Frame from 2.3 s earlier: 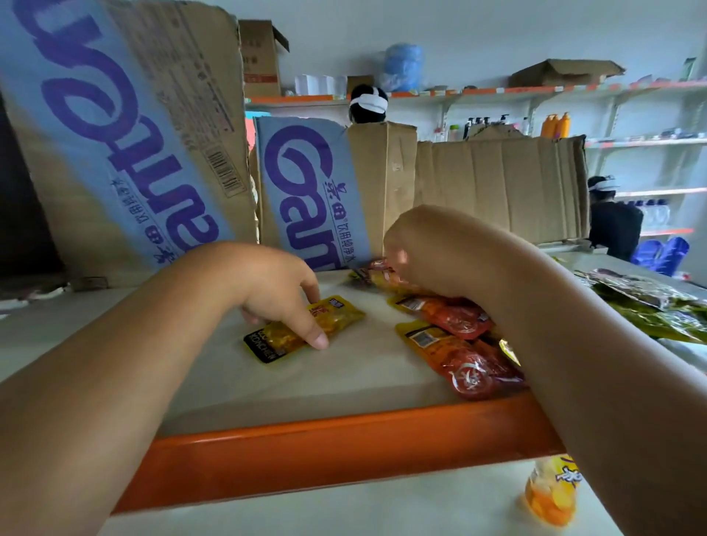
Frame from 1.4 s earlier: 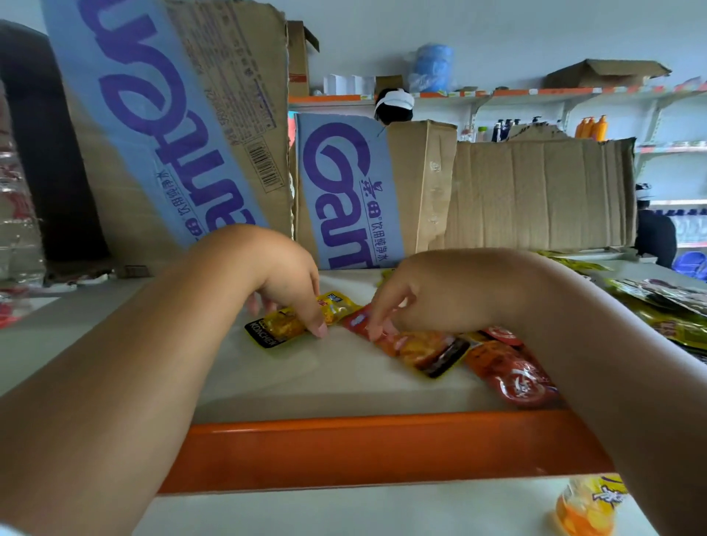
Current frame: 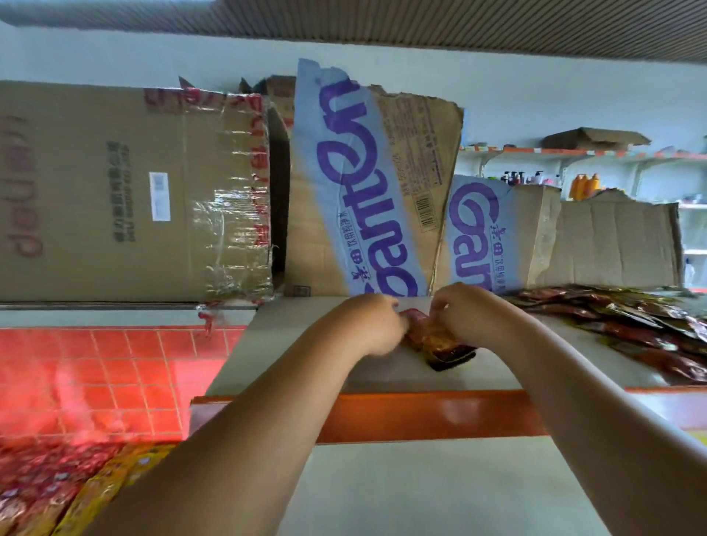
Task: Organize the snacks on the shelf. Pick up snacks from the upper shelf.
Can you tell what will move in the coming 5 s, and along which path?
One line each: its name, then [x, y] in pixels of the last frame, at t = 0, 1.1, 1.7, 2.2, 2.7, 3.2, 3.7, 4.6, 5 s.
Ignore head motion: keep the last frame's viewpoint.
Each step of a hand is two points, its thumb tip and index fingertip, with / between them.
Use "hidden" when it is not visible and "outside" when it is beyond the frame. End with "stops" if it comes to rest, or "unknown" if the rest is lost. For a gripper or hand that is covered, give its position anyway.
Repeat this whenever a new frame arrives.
yellow snack packet: hidden [385, 342] [267, 364] outside [16, 519] [75, 535] [86, 514] [87, 517] [94, 520]
red snack packet: [436, 337] [289, 335] [152, 352] outside outside outside outside outside outside
left hand: [405, 312]/[400, 302] [299, 347]/[292, 318] [146, 382]/[160, 348] outside outside outside/[1, 533] outside/[13, 529] outside/[12, 531] outside/[12, 533]
right hand: [438, 316]/[434, 323] [380, 323]/[385, 326] [243, 370]/[266, 348] outside/[27, 401] [23, 503]/[55, 496] [71, 521]/[108, 502] [74, 500]/[125, 495] [91, 500]/[126, 477] outside/[93, 481]

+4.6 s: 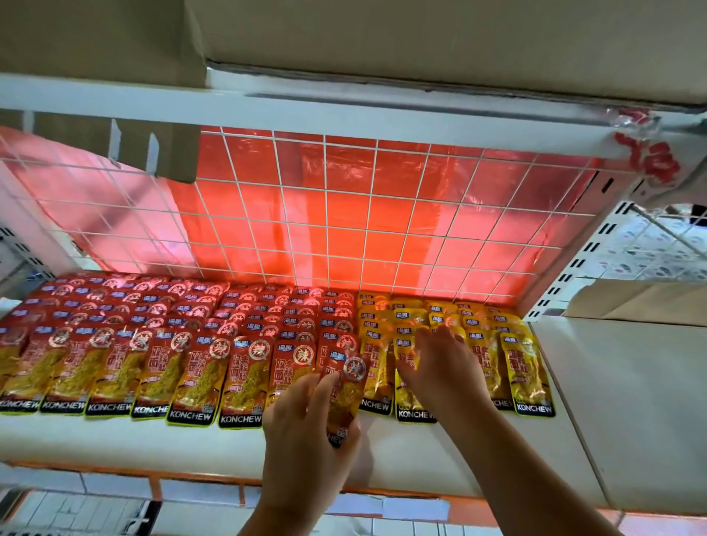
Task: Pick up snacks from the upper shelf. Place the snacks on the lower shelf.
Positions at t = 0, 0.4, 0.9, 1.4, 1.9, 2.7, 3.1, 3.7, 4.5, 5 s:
left hand: [356, 427]/[334, 380] [356, 428]/[333, 381] [358, 426]/[334, 379] [360, 421]/[334, 379] [358, 429]/[333, 382] [362, 424]/[336, 381] [359, 421]/[332, 377] [352, 412]/[327, 377] [356, 414]/[336, 381] [338, 406]/[331, 376]
right hand: [393, 357]/[412, 336] [374, 397]/[370, 334] [400, 405]/[404, 342] [400, 421]/[414, 355] [375, 398]/[373, 344] [397, 417]/[402, 347] [395, 413]/[402, 346] [338, 419]/[328, 398] [337, 417]/[325, 395] [334, 397]/[328, 373]

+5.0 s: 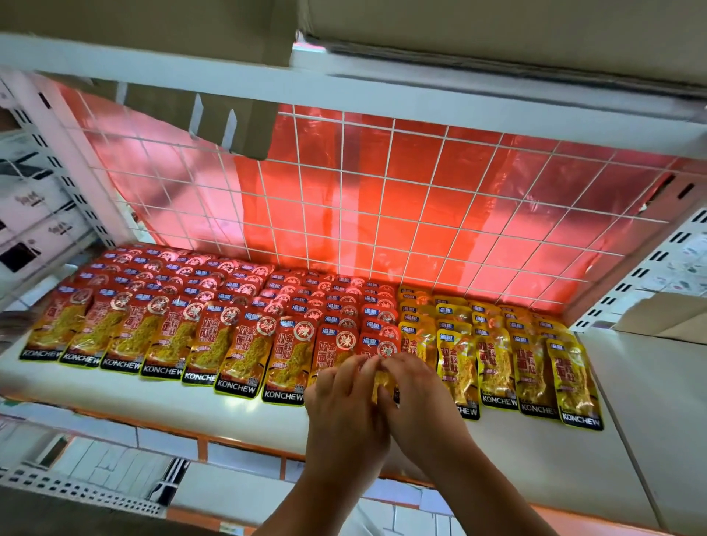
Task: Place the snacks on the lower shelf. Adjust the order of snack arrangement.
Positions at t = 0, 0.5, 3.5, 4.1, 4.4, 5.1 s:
left hand: [381, 392]/[375, 363] [368, 365]/[372, 321] outside outside outside outside
right hand: [377, 383]/[371, 360] [391, 338]/[391, 324] outside outside outside outside

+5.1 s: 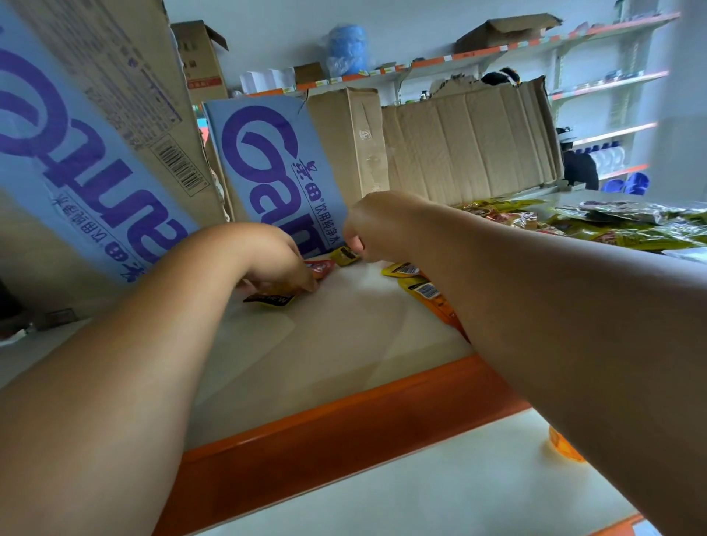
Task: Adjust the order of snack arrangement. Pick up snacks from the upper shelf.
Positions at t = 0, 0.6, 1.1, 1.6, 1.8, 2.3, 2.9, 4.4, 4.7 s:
red snack packet: [289, 283] [284, 285] [284, 285] [284, 286] [283, 286] [273, 298] [192, 344] outside outside
red snack packet: [351, 254] [348, 256] [344, 255] [338, 240] [335, 216] [350, 282] [310, 310] outside outside
left hand: [317, 283]/[300, 274] [316, 283]/[296, 275] [317, 285]/[296, 277] [316, 284]/[295, 275] [314, 288]/[288, 279] [306, 295]/[292, 280] [224, 346]/[220, 317] outside outside
right hand: [367, 245]/[360, 245] [357, 251]/[344, 240] [352, 245]/[341, 237] [343, 225]/[340, 226] [342, 171]/[335, 178] [326, 298]/[313, 257] [271, 310]/[282, 301] outside outside

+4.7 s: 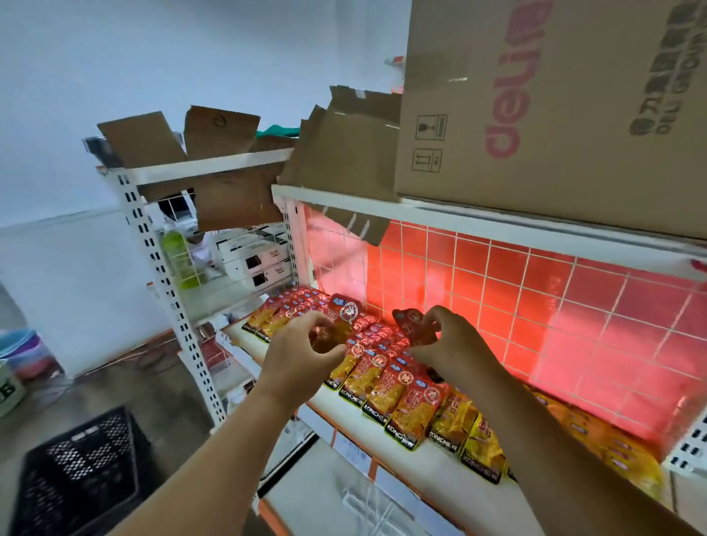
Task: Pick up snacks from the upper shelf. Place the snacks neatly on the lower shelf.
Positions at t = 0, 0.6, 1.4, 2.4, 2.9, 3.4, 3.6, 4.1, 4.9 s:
red snack packet: [335, 323] [303, 344] [263, 320] [254, 312] [262, 320] [262, 321] [256, 317] stops
red snack packet: [420, 337] [356, 341] [274, 323] [270, 322] stops
left hand: [346, 347]/[336, 332] [306, 356]/[302, 340] [259, 327]/[255, 316] [256, 313]/[265, 318] [265, 342]/[266, 320] [265, 341]/[265, 318] [257, 314]/[265, 310] [283, 326]/[291, 311] [288, 339]/[296, 325]
right hand: [412, 351]/[422, 334] [349, 359]/[358, 339] [265, 331]/[280, 323] [265, 320]/[277, 319] [267, 323]/[278, 318] [268, 322]/[275, 320] [275, 319]/[285, 315] [303, 334]/[313, 322] [293, 340]/[302, 326]

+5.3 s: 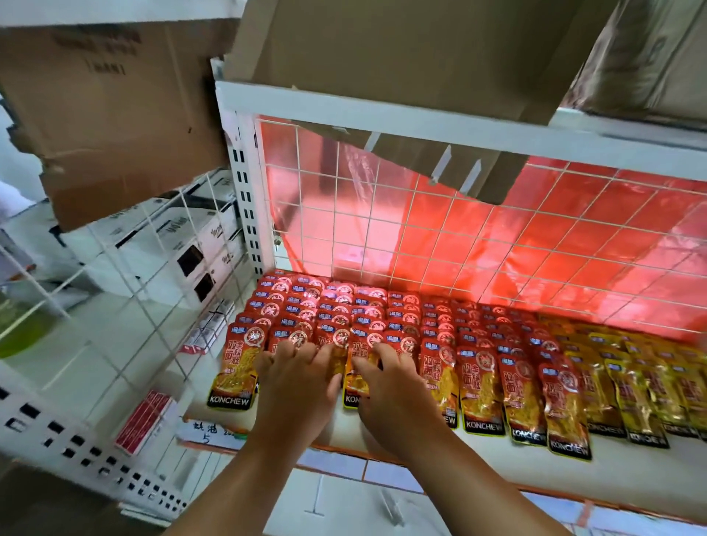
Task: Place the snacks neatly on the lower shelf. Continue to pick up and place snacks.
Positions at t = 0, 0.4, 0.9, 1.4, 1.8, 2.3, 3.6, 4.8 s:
left hand: [337, 377]/[325, 353] [342, 365]/[331, 337] [338, 346]/[327, 329] [334, 346]/[330, 328] [353, 341]/[347, 312] [561, 320]/[537, 263] outside outside
right hand: [368, 387]/[354, 353] [369, 389]/[356, 352] [370, 391]/[356, 352] [368, 386]/[357, 349] [380, 372]/[377, 336] [594, 329]/[590, 267] outside outside

